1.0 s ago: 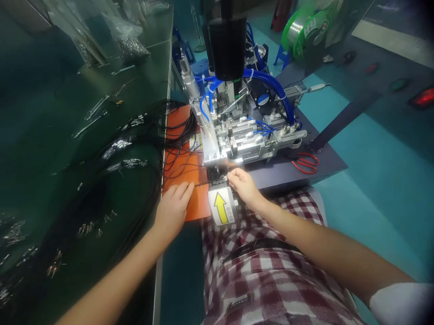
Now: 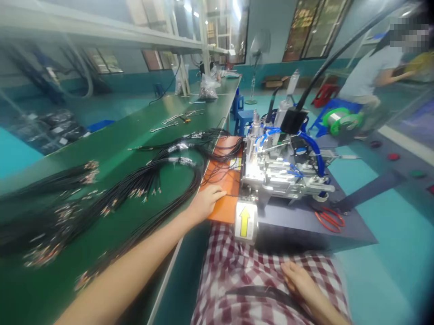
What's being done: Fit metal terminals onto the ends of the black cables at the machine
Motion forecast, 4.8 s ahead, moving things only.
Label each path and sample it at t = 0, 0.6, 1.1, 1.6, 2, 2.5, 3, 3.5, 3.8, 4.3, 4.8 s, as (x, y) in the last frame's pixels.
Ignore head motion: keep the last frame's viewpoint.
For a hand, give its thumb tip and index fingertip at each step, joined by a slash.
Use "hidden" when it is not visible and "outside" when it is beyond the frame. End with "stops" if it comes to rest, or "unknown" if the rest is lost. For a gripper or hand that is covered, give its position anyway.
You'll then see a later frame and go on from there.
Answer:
black cable: (207, 185) (212, 175) (213, 181) stops
black cable: hidden hidden (190, 191) (211, 190) (207, 199) (206, 199) (209, 200) (212, 191) (215, 187) (219, 183) (218, 184)
left hand: (215, 198)/(228, 195) (228, 189)/(232, 180) (154, 220)/(156, 225) (217, 215)/(222, 217) (212, 212)/(215, 219) (213, 215)/(215, 220) (213, 217)/(217, 219) (242, 204)/(244, 208) (248, 204)/(249, 207) (254, 194)/(254, 195) (254, 195)/(252, 198)

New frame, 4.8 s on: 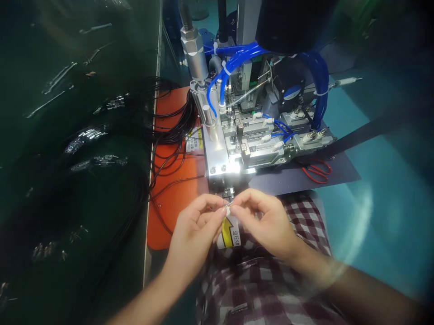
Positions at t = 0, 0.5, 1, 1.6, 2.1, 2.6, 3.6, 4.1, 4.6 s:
left hand: (229, 209)/(228, 207) (231, 206)/(227, 210) (232, 208)/(229, 214) (227, 205)/(227, 210) (230, 205)/(227, 211) (232, 203)/(230, 213) (221, 198)/(231, 191) stops
right hand: (231, 208)/(232, 213) (235, 206)/(235, 207) (232, 207)/(236, 212) (230, 204)/(233, 210) (231, 203)/(234, 209) (234, 202)/(242, 212) (236, 184)/(241, 196) stops

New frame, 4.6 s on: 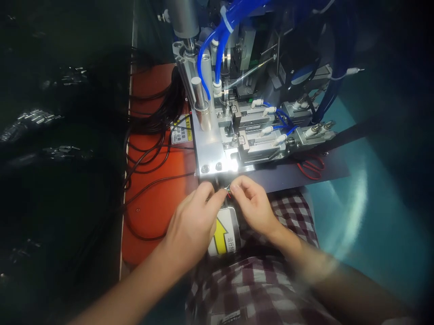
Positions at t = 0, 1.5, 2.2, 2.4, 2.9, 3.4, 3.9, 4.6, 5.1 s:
right hand: (231, 184)/(235, 196) (232, 188)/(234, 196) (233, 189)/(233, 199) (232, 197)/(232, 201) (233, 194)/(237, 198) (231, 188)/(233, 192) (232, 189)/(234, 193) (230, 185)/(231, 191) (227, 185)/(236, 197)

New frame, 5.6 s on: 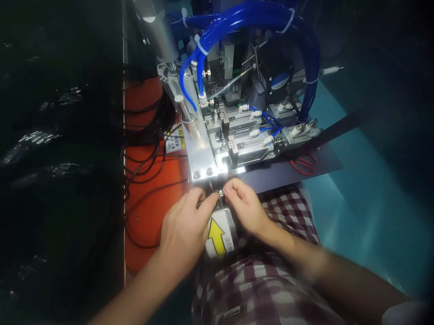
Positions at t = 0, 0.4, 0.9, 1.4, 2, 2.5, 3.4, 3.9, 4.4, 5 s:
black cable: (134, 241) (132, 238) (133, 237) (133, 239) (132, 224) (132, 220) (143, 207) (140, 175) (145, 179) (145, 179)
black cable: hidden hidden hidden hidden hidden hidden hidden hidden (89, 246) (102, 279)
left hand: (206, 205)/(215, 195) (205, 204)/(217, 196) (206, 205)/(217, 196) (203, 208)/(217, 199) (175, 221)/(188, 207) (159, 231)/(182, 205) (167, 222)/(179, 205) (181, 186)/(176, 170) outside/(70, 321) (157, 300)/(174, 265)
right hand: (224, 186)/(229, 199) (225, 187)/(229, 198) (228, 183)/(229, 197) (224, 185)/(231, 199) (225, 188)/(234, 201) (223, 191)/(233, 202) (275, 240)/(282, 240) (274, 240)/(280, 241) unknown

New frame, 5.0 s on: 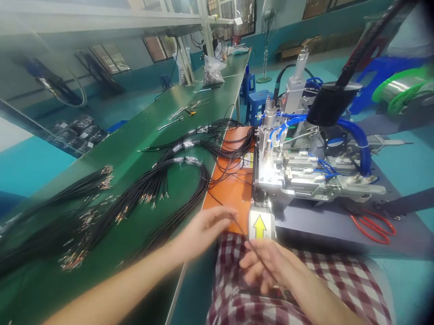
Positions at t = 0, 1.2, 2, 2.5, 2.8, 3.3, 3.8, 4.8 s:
black cable: (214, 199) (218, 198) (220, 195) (219, 197) (220, 196) (222, 194) (223, 196) (226, 194)
left hand: (231, 222)/(238, 217) (272, 208)/(275, 203) (271, 208)/(271, 210) (271, 211)/(271, 212) (272, 210)/(270, 211) (272, 212)/(270, 210) (271, 210)/(268, 214) (275, 209)/(271, 213)
right hand: (261, 245)/(246, 254) (284, 200)/(280, 209) (277, 202)/(279, 213) (275, 210)/(277, 214) (275, 209)/(277, 215) (275, 208)/(277, 214) (278, 202)/(280, 209) (275, 207)/(278, 212)

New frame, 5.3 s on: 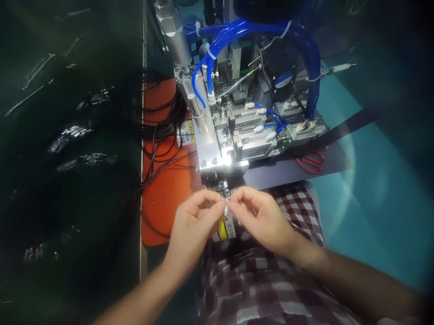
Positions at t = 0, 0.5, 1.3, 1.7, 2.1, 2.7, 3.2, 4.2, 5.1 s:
left hand: (226, 201)/(223, 209) (226, 202)/(223, 211) (220, 200)/(220, 207) (224, 201)/(222, 212) (224, 201)/(228, 200) (216, 192)/(224, 188) (212, 194)/(223, 187) stops
right hand: (227, 205)/(231, 212) (224, 201)/(230, 204) (225, 201)/(230, 206) (224, 198)/(233, 209) (232, 189)/(240, 202) (229, 178)/(234, 189) stops

